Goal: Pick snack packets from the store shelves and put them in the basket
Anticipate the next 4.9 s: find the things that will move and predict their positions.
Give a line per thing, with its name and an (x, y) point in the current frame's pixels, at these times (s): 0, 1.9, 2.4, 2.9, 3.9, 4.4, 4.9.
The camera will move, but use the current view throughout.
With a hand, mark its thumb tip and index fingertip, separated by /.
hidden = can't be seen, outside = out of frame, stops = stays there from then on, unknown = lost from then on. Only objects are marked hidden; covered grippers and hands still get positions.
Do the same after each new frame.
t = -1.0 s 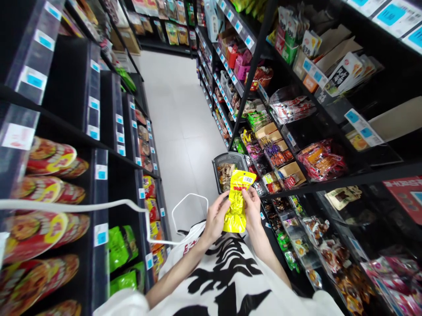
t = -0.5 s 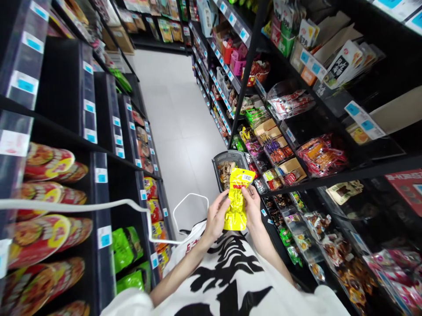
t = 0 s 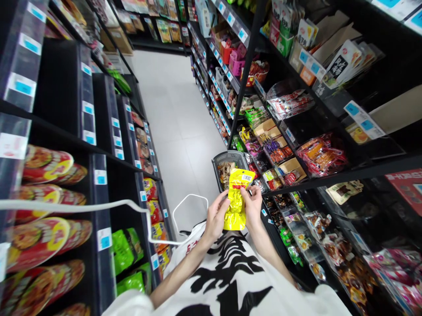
yellow snack packet: (238, 199) (253, 193) stops
left hand: (230, 199)/(230, 190) (244, 212)/(245, 202) (244, 209)/(244, 199) (244, 206)/(244, 196) (244, 208)/(249, 194) stops

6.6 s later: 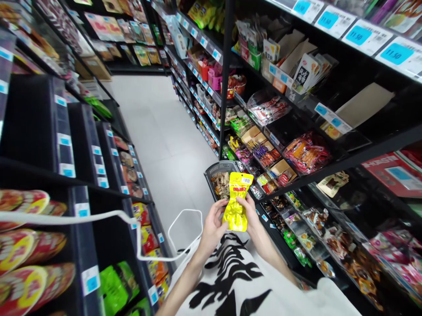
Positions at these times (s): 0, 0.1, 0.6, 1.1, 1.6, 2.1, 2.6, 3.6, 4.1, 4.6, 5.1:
yellow snack packet: (237, 202) (238, 201) (240, 201) (242, 202) (246, 199) (243, 202) (243, 203) (261, 200) (297, 208) (321, 222) (343, 233)
left hand: (229, 220)/(225, 201) (231, 219)/(225, 201) (236, 221)/(228, 202) (236, 222)/(228, 205) (234, 224)/(229, 210) (235, 225)/(230, 214) (237, 225)/(232, 215) (254, 225)/(249, 213) (290, 232)/(282, 222) (313, 246)/(302, 232) (335, 252)/(323, 240)
right hand: (237, 199)/(239, 191) (238, 199)/(240, 191) (239, 201)/(243, 193) (241, 201)/(245, 193) (245, 198)/(248, 191) (242, 200)/(247, 196) (242, 201)/(248, 199) (261, 197)/(265, 194) (299, 206)/(301, 204) (328, 220)/(327, 219) (350, 233)/(350, 233)

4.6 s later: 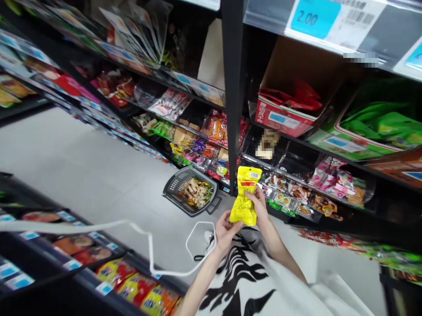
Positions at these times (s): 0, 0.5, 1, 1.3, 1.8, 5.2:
yellow snack packet: (246, 196) (271, 193) (285, 195) (287, 197) (288, 196) hidden
left hand: (243, 223)/(235, 213) (267, 215)/(259, 208) (279, 216)/(270, 209) (281, 218)/(272, 211) (283, 217)/(274, 212) (291, 235)/(298, 236)
right hand: (246, 192)/(250, 190) (272, 191)/(276, 190) (288, 193)/(290, 192) (290, 195)/(291, 194) (294, 195)/(292, 195) unknown

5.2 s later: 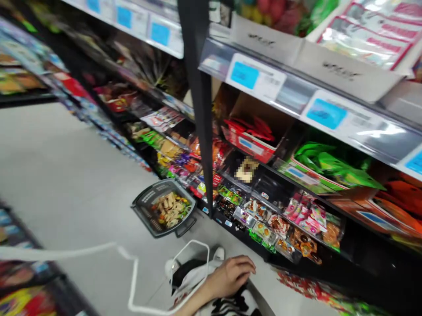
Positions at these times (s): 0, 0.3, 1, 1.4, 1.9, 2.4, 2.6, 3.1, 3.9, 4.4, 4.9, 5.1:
yellow snack packet: hidden hidden (189, 198) (189, 198) (189, 198) (189, 198) (189, 198) (187, 199) (185, 203) (180, 201) (172, 199) (172, 209)
left hand: (250, 274)/(258, 276) (238, 270)/(246, 269) (158, 260)/(164, 252) (110, 270)/(119, 265) (122, 245)/(130, 239) (167, 205)/(169, 199) (173, 215)/(176, 208) (182, 225)/(183, 219) (183, 228)/(185, 226) unknown

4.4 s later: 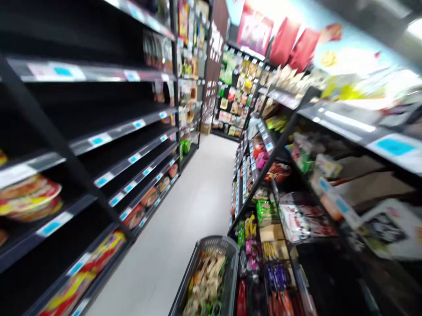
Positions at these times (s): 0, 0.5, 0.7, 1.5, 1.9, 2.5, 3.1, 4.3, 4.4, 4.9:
yellow snack packet: (218, 315) outside outside outside outside outside outside hidden hidden hidden
right hand: (217, 274)/(219, 263) outside outside unknown

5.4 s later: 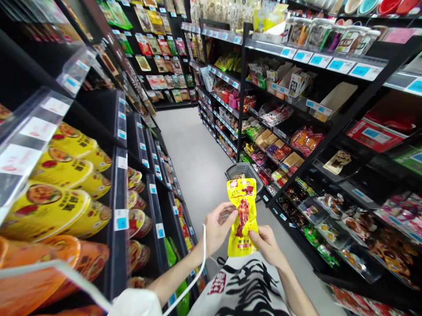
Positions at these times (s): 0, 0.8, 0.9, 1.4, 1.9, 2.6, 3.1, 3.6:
yellow snack packet: (242, 216) (243, 213) (244, 210) (253, 196) (272, 164) (277, 147) (300, 154) (336, 169)
left hand: (236, 211)/(237, 208) (235, 208)/(236, 207) (237, 208)/(236, 205) (248, 203)/(249, 197) (270, 168)/(272, 171) (275, 159)/(270, 150) (293, 163)/(293, 161) (329, 174)/(325, 176)
right hand: (250, 232)/(247, 245) (250, 228)/(243, 236) (247, 231)/(242, 233) (253, 214)/(252, 216) (279, 174)/(281, 175) (282, 148)/(281, 152) (297, 154)/(297, 157) (337, 168)/(330, 171)

